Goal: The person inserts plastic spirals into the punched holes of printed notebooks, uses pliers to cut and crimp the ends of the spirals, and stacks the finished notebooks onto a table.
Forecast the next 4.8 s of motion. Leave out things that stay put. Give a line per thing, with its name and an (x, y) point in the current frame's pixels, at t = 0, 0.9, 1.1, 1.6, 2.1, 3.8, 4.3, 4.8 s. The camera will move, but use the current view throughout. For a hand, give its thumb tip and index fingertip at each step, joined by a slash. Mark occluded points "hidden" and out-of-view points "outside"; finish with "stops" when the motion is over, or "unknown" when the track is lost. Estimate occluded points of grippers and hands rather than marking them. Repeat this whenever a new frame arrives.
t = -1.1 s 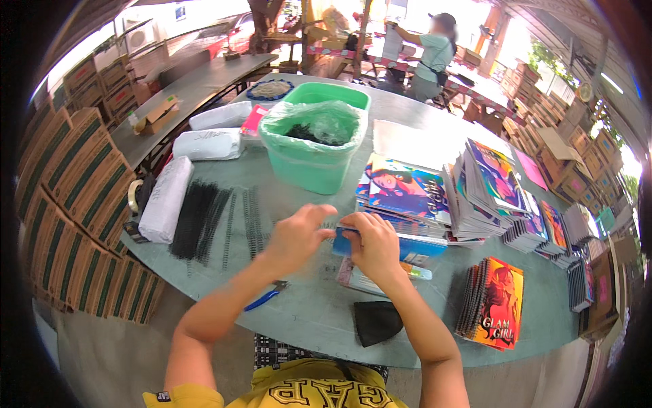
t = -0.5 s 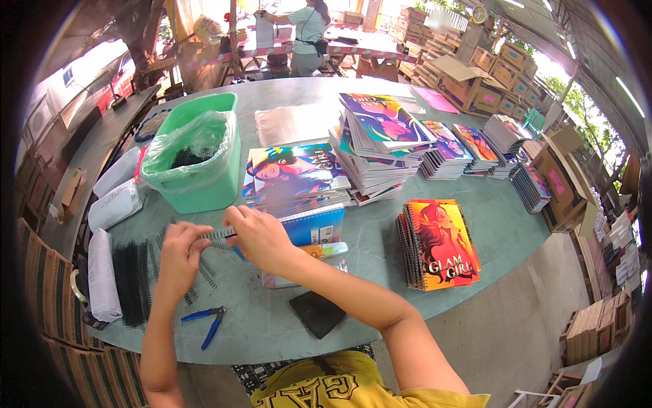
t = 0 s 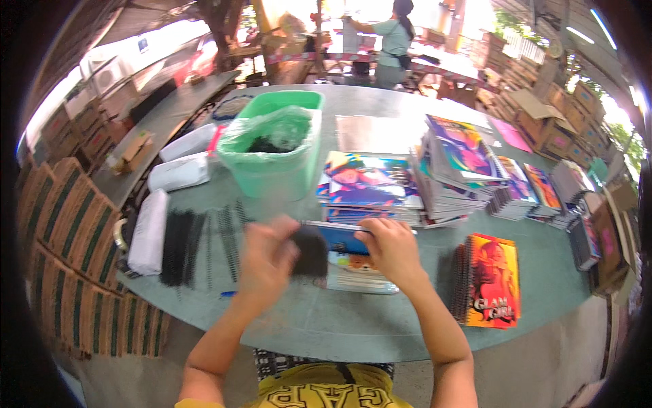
Glam Girl notebook with blue back cover: (346, 240) (343, 242) (340, 242) (364, 243) (378, 244) (331, 236) (326, 247) (339, 244)
black plastic spiral coil: (334, 225) (324, 229) (338, 231) (360, 235) (378, 235) (332, 225) (328, 239) (335, 231)
black rubber pad: (309, 253) (314, 261) (309, 230) (324, 221) (345, 224) (363, 318) stops
blue-handled pliers: (229, 295) (229, 295) (229, 295) (229, 295) (229, 295) hidden hidden (245, 303)
left hand: (312, 270)/(319, 250) (305, 243)/(313, 227) (308, 236)/(315, 221) (327, 232)/(331, 217) (346, 229)/(347, 212) (386, 242)/(388, 227) (395, 252)/(396, 241) (238, 319)/(242, 297)
right hand: (352, 237)/(357, 227) (356, 243)/(352, 235) (359, 243)/(352, 232) (387, 247)/(387, 239) (392, 243)/(387, 237) (387, 250)/(387, 239) (388, 251)/(386, 238) (391, 240)/(388, 233)

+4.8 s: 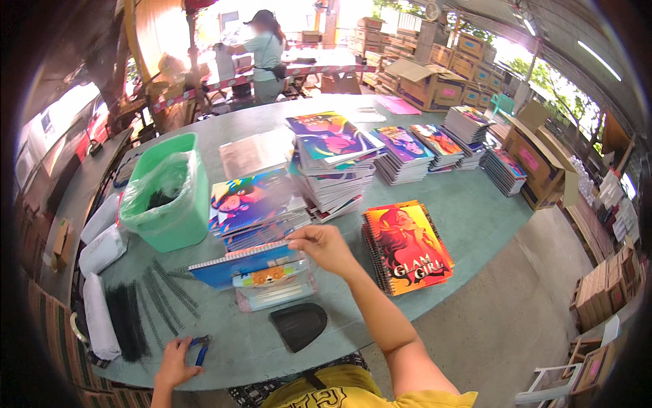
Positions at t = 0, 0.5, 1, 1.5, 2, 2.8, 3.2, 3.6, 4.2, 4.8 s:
Glam Girl notebook with blue back cover: (248, 265) (251, 265) (252, 266) (250, 266) (248, 269) (373, 205) (428, 247) (419, 245) (415, 243) (409, 239)
black plastic spiral coil: (239, 255) (251, 251) (267, 249) (267, 248) (270, 250) (361, 252) (398, 251) (393, 253) (390, 252) (379, 241)
blue-handled pliers: (201, 348) (192, 298) (194, 304) (195, 299) (198, 284) (205, 330) (210, 327) (216, 330) (206, 332) (206, 332)
left hand: (199, 364)/(193, 343) (204, 304)/(207, 298) (204, 294)/(215, 299) (203, 293)/(216, 285) (211, 293)/(207, 278) (214, 339)/(206, 322) (217, 336)/(207, 317) (222, 336)/(207, 320) (357, 260)/(354, 266) (399, 243)/(395, 243)
right hand: (293, 246)/(289, 240) (207, 270)/(196, 259) (212, 268)/(210, 259) (211, 264)/(212, 255) (210, 264)/(210, 253) (423, 215)/(405, 197) (444, 234)/(443, 231) (434, 225)/(437, 218) (460, 235)/(436, 234) (453, 247)/(440, 242)

